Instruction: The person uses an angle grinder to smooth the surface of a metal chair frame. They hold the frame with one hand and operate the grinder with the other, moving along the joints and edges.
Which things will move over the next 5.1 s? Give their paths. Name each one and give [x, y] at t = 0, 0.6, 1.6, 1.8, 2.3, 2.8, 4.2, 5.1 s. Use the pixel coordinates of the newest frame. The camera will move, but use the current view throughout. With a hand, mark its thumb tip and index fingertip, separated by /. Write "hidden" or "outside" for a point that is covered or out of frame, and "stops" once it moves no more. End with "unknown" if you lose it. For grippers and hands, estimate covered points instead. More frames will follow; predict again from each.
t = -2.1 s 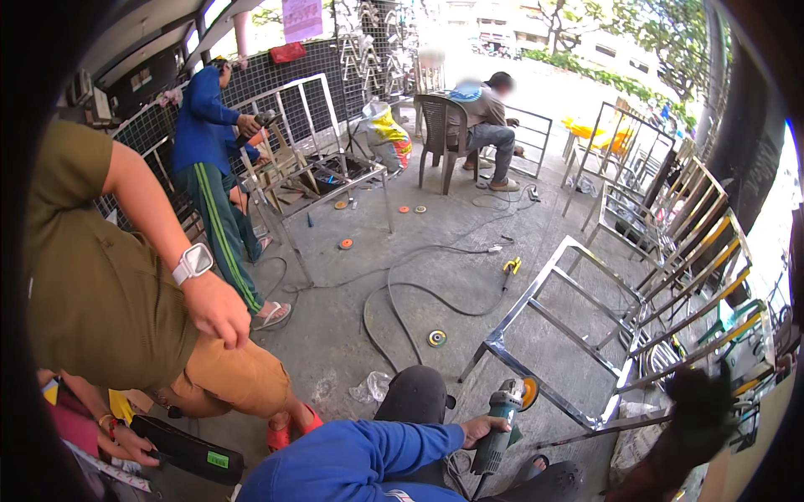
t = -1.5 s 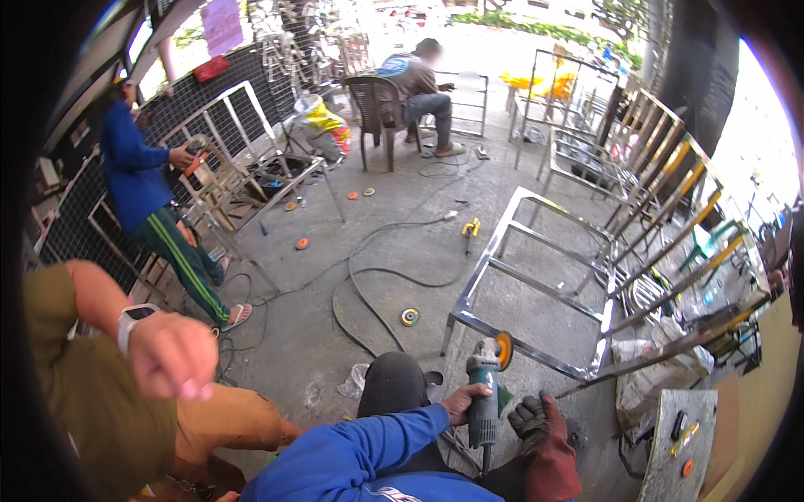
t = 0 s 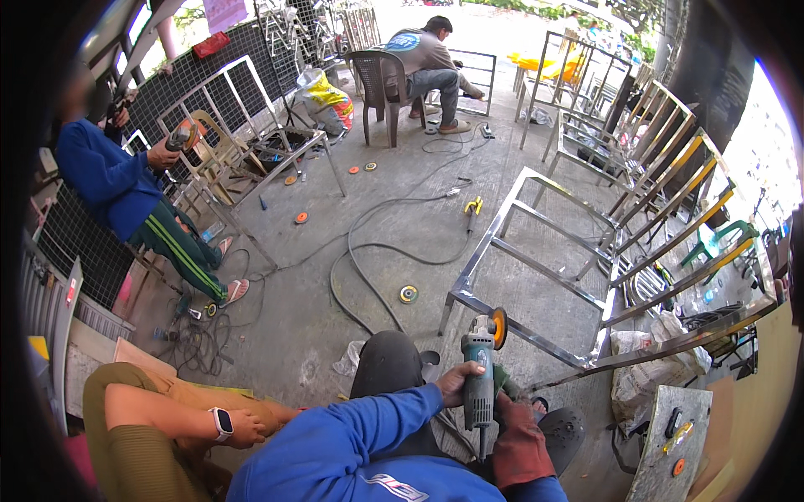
angle grinder with orange disc: [480, 370] [475, 375] [467, 364] [465, 364] [469, 361] [475, 362] [478, 362] [463, 364]
green polishing compound bar: [501, 378] [497, 373] [485, 369] [484, 368] [487, 371] [494, 366] [497, 373] [481, 373]
left hand: [480, 369]/[495, 374] [475, 362]/[489, 367] [464, 352]/[480, 353] [463, 354]/[479, 354] [467, 357]/[487, 358] [469, 352]/[495, 354] [473, 356]/[497, 358] [460, 361]/[481, 361]
right hand: [498, 385]/[494, 381] [489, 396]/[499, 381] [487, 396]/[502, 392] [483, 400]/[496, 399] [487, 394]/[480, 394] [537, 400]/[510, 393] [591, 412]/[564, 399] [728, 327]/[670, 292]

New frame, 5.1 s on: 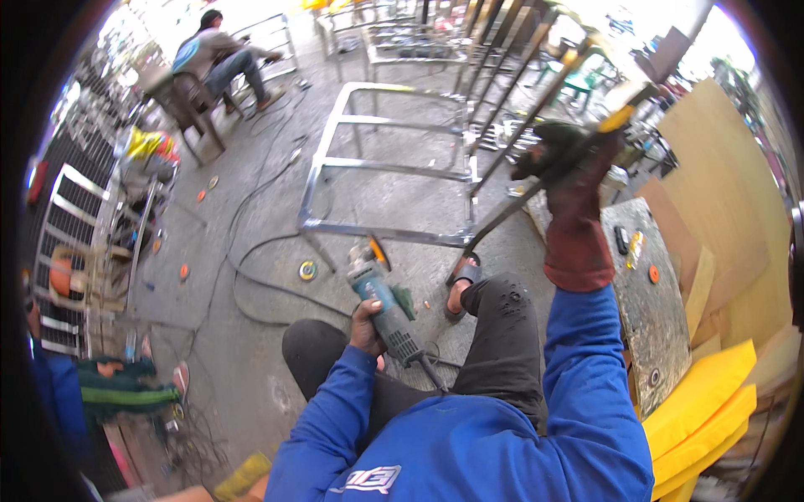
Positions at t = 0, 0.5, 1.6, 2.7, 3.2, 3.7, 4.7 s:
angle grinder with orange disc: [382, 304] [369, 318] [384, 296] [398, 298] [367, 286] [384, 271] [376, 264]
steel chair frame: [455, 151] [473, 162] [426, 153] stops
green polishing compound bar: [403, 301] [389, 310] [400, 287] hidden [460, 331] [433, 330] [464, 319]
left hand: [376, 303]/[397, 290] [360, 316]/[380, 302] [375, 294]/[393, 282] [407, 309]/[406, 291] [384, 295]/[373, 277] [410, 299]/[395, 277] [392, 281]/[373, 267]
right hand: [625, 132]/[538, 126] [634, 163]/[539, 149] [561, 115]/[497, 94] [414, 290]/[402, 297] [456, 310]/[429, 336] [435, 308]/[403, 323] [462, 297]/[442, 319]

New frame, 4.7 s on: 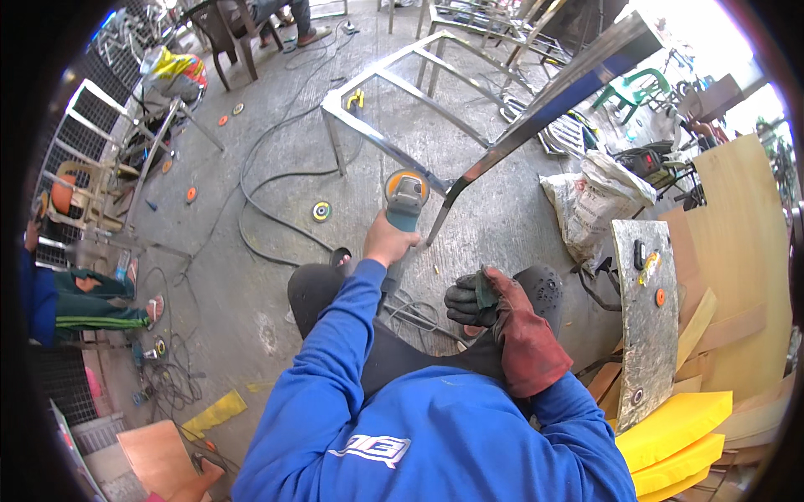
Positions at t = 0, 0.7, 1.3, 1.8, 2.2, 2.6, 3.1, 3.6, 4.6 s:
angle grinder with orange disc: [402, 216] [408, 191] [421, 196] [414, 211] [504, 152] [541, 110] [546, 97] [558, 105] [562, 99]
green polishing compound bar: [484, 291] [483, 280] [477, 282] [478, 280] [489, 277] stops
left hand: [416, 237]/[398, 218] [416, 216]/[400, 199] [427, 222]/[414, 206] [433, 221]/[423, 214] [522, 206]/[508, 165] [563, 169]/[544, 123] [568, 160]/[549, 114] [573, 165]/[554, 110] [573, 166]/[558, 105]
right hand: [487, 268]/[460, 286] [490, 260]/[464, 270] [481, 260]/[458, 271] [481, 258]/[463, 269] [498, 257]/[471, 262] [496, 255]/[467, 260] [502, 259]/[477, 267] stops

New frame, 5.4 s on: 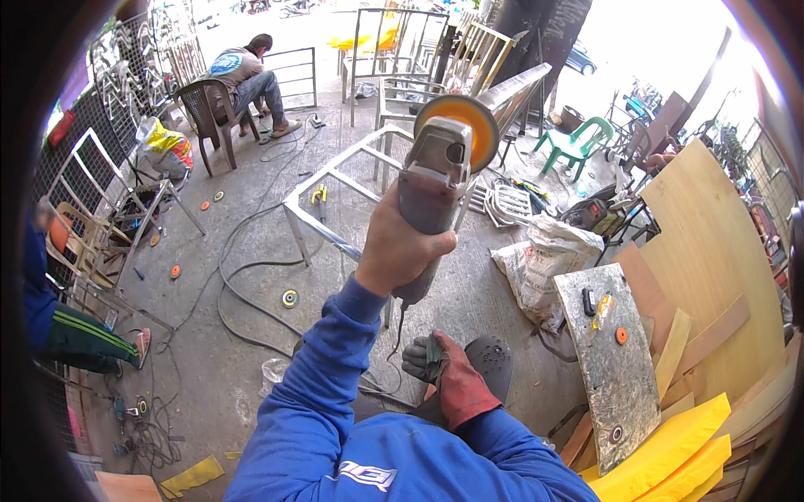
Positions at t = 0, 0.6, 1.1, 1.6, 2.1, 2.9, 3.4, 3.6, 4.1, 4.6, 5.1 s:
angle grinder with orange disc: [433, 186] [439, 185] [433, 177] [416, 187] [426, 185] [418, 223] [426, 217] [432, 192] [418, 213] [416, 229] [411, 208]
left hand: [449, 241]/[434, 196] [457, 235]/[441, 186] [452, 228]/[435, 182] [441, 237]/[424, 196] [445, 238]/[427, 195] [441, 266]/[424, 230] [449, 263]/[432, 227] [454, 250]/[437, 212] [440, 260]/[426, 228] [441, 271]/[427, 245] [439, 254]/[426, 230]

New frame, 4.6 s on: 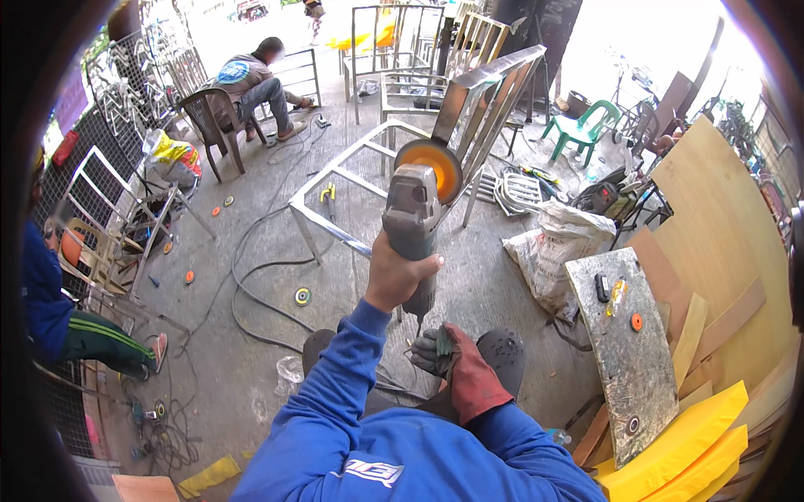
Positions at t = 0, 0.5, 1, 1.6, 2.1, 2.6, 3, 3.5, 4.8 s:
angle grinder with orange disc: [413, 218] [406, 198] [406, 230] [395, 246] [416, 228] [396, 287] [401, 271] [401, 268] [394, 263]
left hand: [441, 259]/[425, 235] [437, 242]/[423, 219] [433, 266]/[419, 244] [424, 278]/[411, 259] [440, 268]/[419, 238] [417, 311]/[403, 292] [421, 300]/[407, 281] [421, 298]/[407, 276] [419, 291]/[408, 277]
right hand: [450, 323]/[427, 333] [458, 321]/[435, 330] stops

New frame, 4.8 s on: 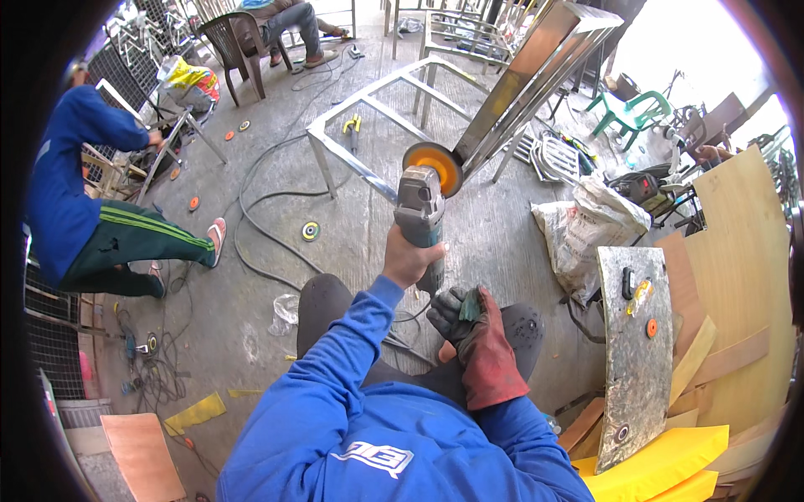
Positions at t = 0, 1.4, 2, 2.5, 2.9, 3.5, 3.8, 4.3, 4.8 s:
angle grinder with orange disc: [421, 211] [431, 229] [442, 209] [438, 199] [416, 225] [415, 217] [432, 221] [423, 225] [410, 253]
left hand: [445, 247]/[433, 229] [448, 267]/[436, 238] [460, 254]/[447, 217] [454, 247]/[442, 213] [434, 262]/[424, 236] [434, 256]/[423, 229] [442, 260]/[431, 227] [436, 264]/[425, 234] [422, 280]/[411, 257]
right hand: [483, 290]/[454, 292] [473, 290]/[447, 294] [475, 289]/[448, 292] [474, 290]/[448, 294] [476, 291]/[449, 295] [470, 289]/[445, 293] stops

